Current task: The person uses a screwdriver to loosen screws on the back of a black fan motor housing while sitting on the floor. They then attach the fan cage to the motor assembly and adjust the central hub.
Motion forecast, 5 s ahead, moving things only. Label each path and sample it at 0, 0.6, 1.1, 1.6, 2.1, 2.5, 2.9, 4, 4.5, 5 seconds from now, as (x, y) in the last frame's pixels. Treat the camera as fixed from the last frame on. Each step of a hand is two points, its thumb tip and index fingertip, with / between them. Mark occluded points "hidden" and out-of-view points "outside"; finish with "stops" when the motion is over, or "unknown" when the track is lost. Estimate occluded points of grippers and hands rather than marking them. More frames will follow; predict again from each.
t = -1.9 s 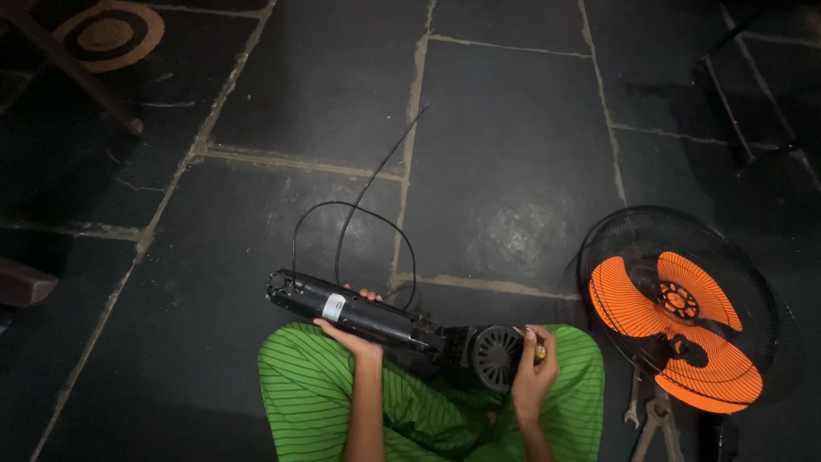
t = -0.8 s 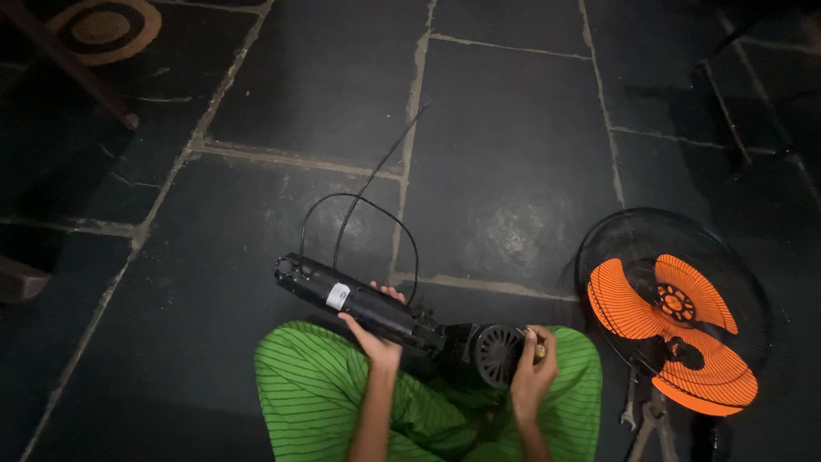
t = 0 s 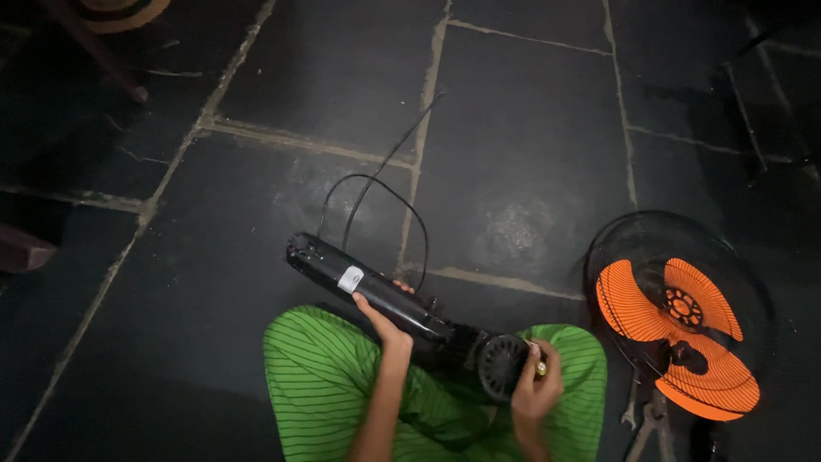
black fan motor and stand assembly: (404, 314) (406, 318) (407, 318) (406, 324) (401, 324) (398, 329) (399, 325) (396, 334) stops
yellow-handled screwdriver: (538, 361) (538, 367) (546, 363) (543, 374) (544, 371) (511, 363) (449, 354) (465, 329) (461, 333) (450, 336)
left hand: (353, 296)/(383, 276) (349, 300)/(382, 277) (351, 296)/(381, 277) (345, 302)/(391, 275) (352, 303)/(388, 284) (347, 304)/(385, 286) (351, 301)/(388, 284) (333, 308)/(391, 287) stops
right hand: (536, 347)/(537, 339) (535, 353)/(536, 345) (544, 349)/(542, 342) (540, 362)/(539, 355) (537, 358)/(538, 348) (498, 350)/(497, 338) (420, 359)/(410, 342) (453, 334)/(460, 318) (452, 335)/(447, 319) (435, 332)/(438, 325)

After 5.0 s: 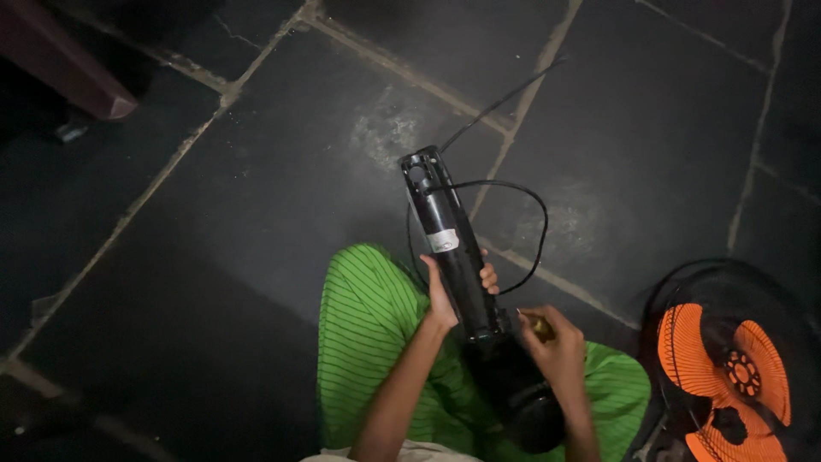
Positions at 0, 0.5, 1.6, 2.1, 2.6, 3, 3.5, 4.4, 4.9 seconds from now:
yellow-handled screwdriver: (538, 326) (509, 343) (505, 350) (510, 341) (578, 339) (569, 351) (556, 372) (501, 349) (493, 334)
right hand: (523, 317)/(527, 310) (499, 340)/(502, 330) (483, 333)/(482, 329) (479, 329)/(498, 325) (572, 348)/(569, 333) (566, 354)/(560, 339) (547, 379)/(552, 365) (493, 356)/(498, 341) (489, 345)/(491, 330)

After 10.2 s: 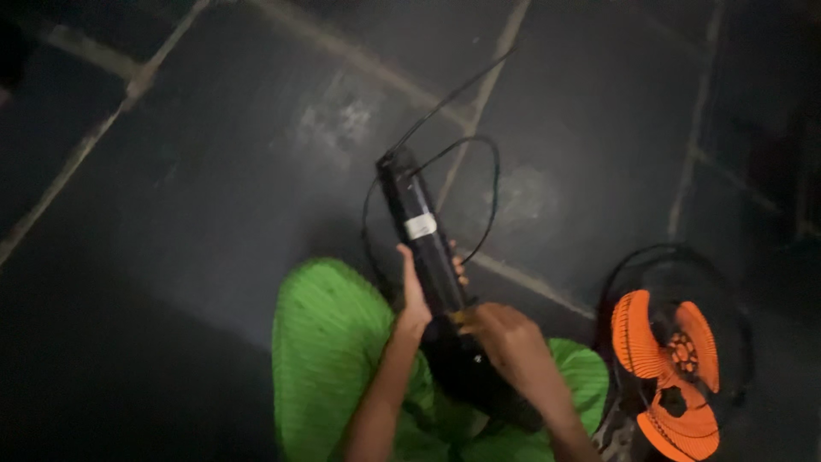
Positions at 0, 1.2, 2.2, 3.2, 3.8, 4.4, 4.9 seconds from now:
right hand: (473, 333)/(472, 316) (448, 326)/(453, 299) (470, 335)/(477, 316) (493, 343)/(473, 324) (469, 340)/(472, 324) (444, 335)/(462, 294) (501, 337)/(473, 320)

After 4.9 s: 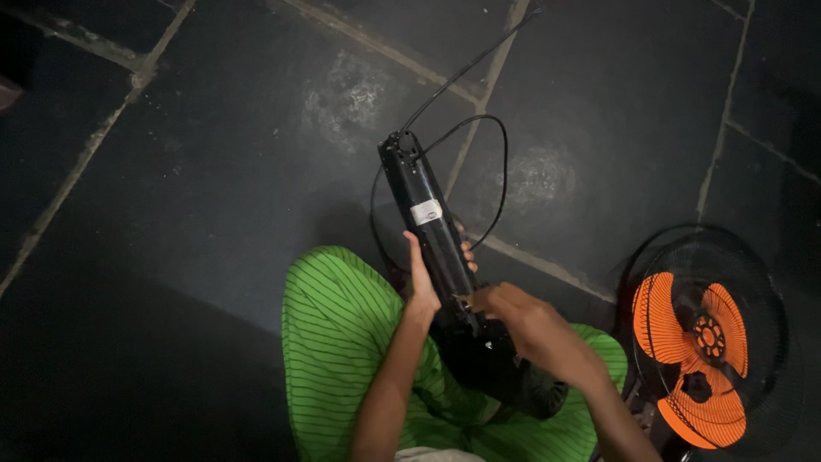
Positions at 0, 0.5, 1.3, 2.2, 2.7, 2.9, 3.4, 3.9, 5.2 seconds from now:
yellow-handled screwdriver: (477, 302) (474, 308) (481, 308) (474, 295) (468, 303) (470, 305) (471, 302) (466, 308) (509, 295)
right hand: (507, 322)/(478, 305) (511, 328)/(482, 308) (511, 317)/(477, 301) (499, 311)/(468, 287) (467, 318)/(475, 298) (460, 315)/(491, 314) (454, 309)/(476, 295) (458, 322)/(463, 307) (530, 286)/(525, 290)

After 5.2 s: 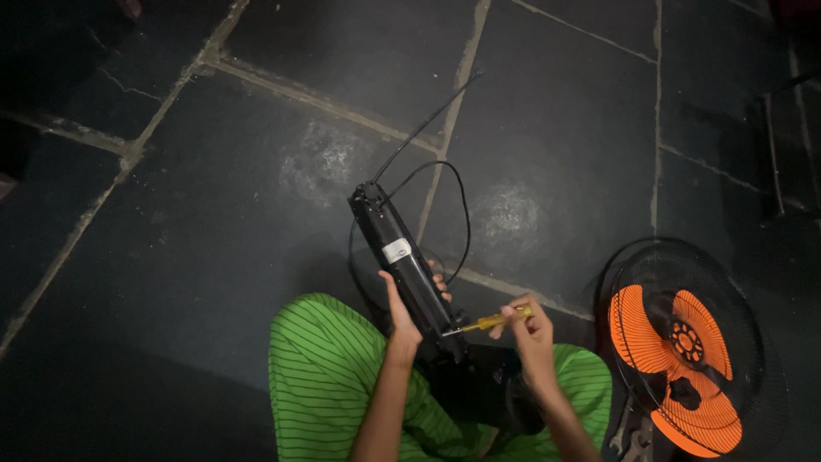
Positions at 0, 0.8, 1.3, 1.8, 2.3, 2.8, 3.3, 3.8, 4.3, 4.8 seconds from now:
black fan motor and stand assembly: (431, 312) (435, 309) (433, 310) (448, 316) (472, 308) (480, 310) (475, 308) stops
yellow-handled screwdriver: (490, 321) (501, 319) (520, 335) (516, 374) (530, 374) (531, 379) (530, 361) (533, 349) stops
left hand: (378, 272)/(430, 265) (395, 281)/(426, 266) (391, 277)/(428, 265) (405, 277)/(446, 268) (435, 262)/(474, 260) (451, 260)/(490, 263) (442, 261)/(481, 260) (439, 262)/(477, 260) stops
right hand: (508, 309)/(505, 315) (524, 301)/(512, 306) (542, 326)/(525, 324) (545, 363)/(529, 360) (561, 369)/(545, 365) (558, 376)/(547, 372) (551, 367)/(547, 364) (539, 361)/(535, 348) stops

